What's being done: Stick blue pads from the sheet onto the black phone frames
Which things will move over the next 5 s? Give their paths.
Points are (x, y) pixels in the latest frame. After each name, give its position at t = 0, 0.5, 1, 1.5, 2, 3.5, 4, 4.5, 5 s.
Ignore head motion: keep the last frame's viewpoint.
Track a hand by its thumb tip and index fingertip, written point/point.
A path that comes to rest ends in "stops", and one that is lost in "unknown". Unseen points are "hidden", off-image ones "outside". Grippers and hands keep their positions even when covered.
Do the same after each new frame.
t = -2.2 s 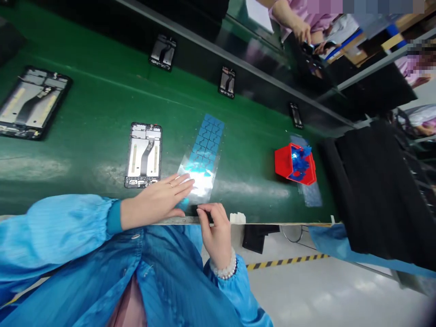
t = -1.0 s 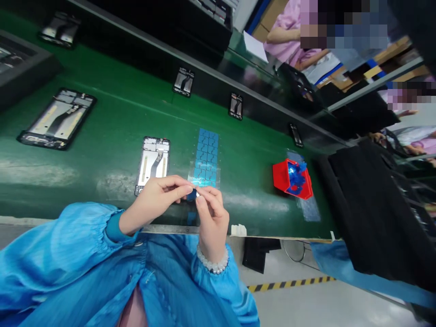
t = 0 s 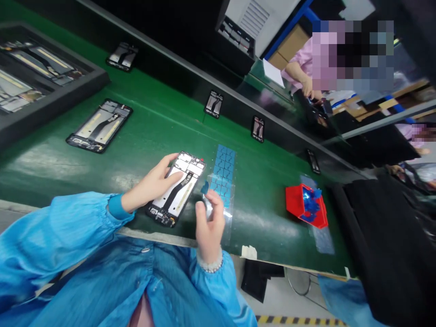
black phone frame: (177, 189) (186, 209) (186, 209) (187, 209) (187, 210) (192, 213) (199, 212) (197, 211) (193, 213)
small blue pad: (204, 188) (200, 188) (198, 190) (198, 191) (198, 193) (197, 194) (202, 194) stops
left hand: (185, 172)/(181, 157) (196, 193)/(200, 176) (197, 193)/(200, 177) (197, 194)/(201, 178) (197, 191)/(200, 183) (195, 194)/(194, 185) (197, 190)/(198, 182) (200, 189)/(203, 183) (200, 198)/(206, 178)
right hand: (200, 202)/(203, 194) (206, 189)/(205, 196) (204, 189)/(202, 196) (204, 189)/(202, 197) (204, 191)/(203, 199) (203, 195)/(204, 202) (208, 196)/(222, 190) (208, 196)/(219, 185) (212, 196)/(222, 181)

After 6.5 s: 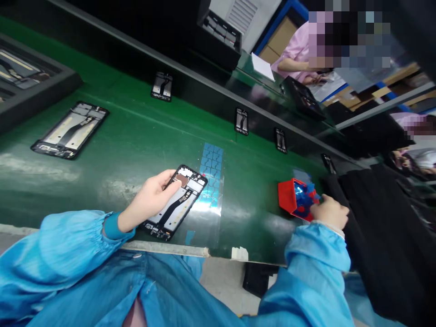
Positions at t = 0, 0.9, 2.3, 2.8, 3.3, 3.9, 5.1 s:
black phone frame: (176, 203) (177, 214) (181, 199) (233, 117) (240, 121) stops
black phone frame: (242, 121) (242, 121) (242, 121) (242, 121) (202, 155) (161, 190) (160, 183)
small blue pad: (182, 181) (188, 190) (182, 175) hidden hidden hidden hidden
left hand: (186, 182)/(187, 176) (186, 198)/(192, 178) (184, 182)/(188, 167) (177, 186)/(180, 172) (175, 182)/(175, 163) (163, 170)/(155, 146) (198, 217)/(203, 209)
right hand: (315, 189)/(314, 195) (194, 197)/(186, 192) (197, 208)/(199, 187) (235, 117)/(237, 119) unknown

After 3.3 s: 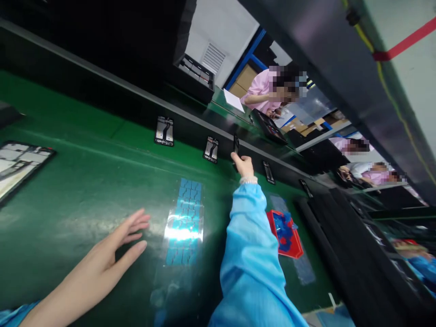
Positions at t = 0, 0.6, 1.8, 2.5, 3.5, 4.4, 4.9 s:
black phone frame: (170, 216) (113, 267) (118, 244) stops
small blue pad: hidden hidden (176, 292) (149, 279) (146, 280) (155, 276) (157, 274)
left hand: (139, 242)/(142, 212) (123, 226)/(116, 193) (166, 302)/(175, 279) (139, 284)/(152, 259) (139, 279)/(150, 259) (140, 280)/(155, 255) (137, 286)/(156, 256)

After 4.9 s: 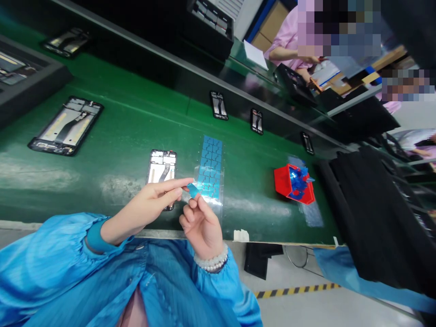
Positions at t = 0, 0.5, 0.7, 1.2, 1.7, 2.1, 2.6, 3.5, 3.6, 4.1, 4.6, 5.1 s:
small blue pad: (193, 190) (192, 191) (191, 193) (186, 199) (198, 193) (195, 196) (209, 199) (207, 218) stops
small blue pad: hidden hidden hidden hidden hidden hidden hidden (215, 187) (216, 188) (227, 199) (207, 182) (226, 142)
left hand: (182, 191)/(190, 181) (184, 189)/(193, 183) (185, 189)/(194, 185) (188, 191)/(188, 193) (188, 194)/(188, 172) (190, 192)/(188, 195) (191, 189)/(192, 195) (213, 193)/(216, 180) (214, 189)/(214, 183) (218, 199)/(222, 184) (214, 177)/(213, 178) (187, 153)/(183, 135)
right hand: (199, 196)/(195, 198) (199, 202)/(192, 201) (197, 207)/(192, 201) (190, 210)/(186, 201) (201, 199)/(199, 204) (199, 203)/(197, 207) (214, 201)/(211, 209) (226, 200)/(224, 195) (224, 197)/(224, 190) (233, 197)/(230, 200) (222, 190)/(224, 181) (248, 145)/(252, 142)

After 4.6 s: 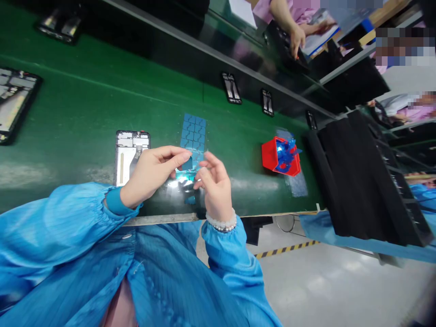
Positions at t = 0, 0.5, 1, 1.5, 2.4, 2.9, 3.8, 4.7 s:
black phone frame: (231, 88) (231, 88) (190, 84) (147, 180) (149, 189) stops
small blue pad: (186, 163) (205, 116) (221, 77) (179, 165) (170, 172) (169, 173) (167, 169) (165, 169)
left hand: (189, 156)/(190, 158) (150, 129)/(145, 108) (145, 125)/(132, 105) (160, 161)/(163, 143) (162, 166)/(166, 143) (163, 162)/(168, 144) (160, 168)/(166, 146) (158, 169)/(166, 147)
right hand: (199, 169)/(203, 159) (230, 118)/(234, 115) (197, 107)/(218, 84) (181, 162)/(180, 169) (172, 167)/(174, 176) (170, 171)/(170, 176) stops

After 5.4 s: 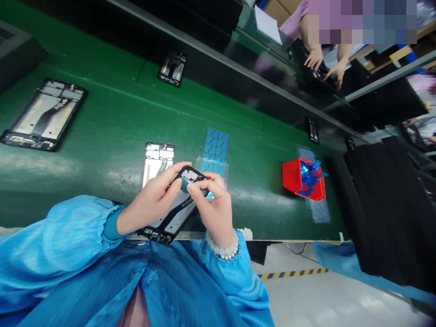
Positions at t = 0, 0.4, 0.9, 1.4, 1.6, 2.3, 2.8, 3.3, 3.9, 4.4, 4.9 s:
black phone frame: (176, 206) (178, 207) (177, 208) (176, 208) (176, 209) (177, 207) (180, 206) (181, 207) (184, 211) (179, 208) (176, 210)
right hand: (190, 186)/(189, 192) (198, 187)/(195, 195) (197, 186)/(196, 196) (195, 187)/(194, 196) (194, 188)/(192, 195) (194, 187)/(194, 190) (194, 188)/(196, 193) (189, 188)/(208, 166) (194, 187)/(207, 179) (196, 189)/(194, 178) (189, 187)/(183, 190)

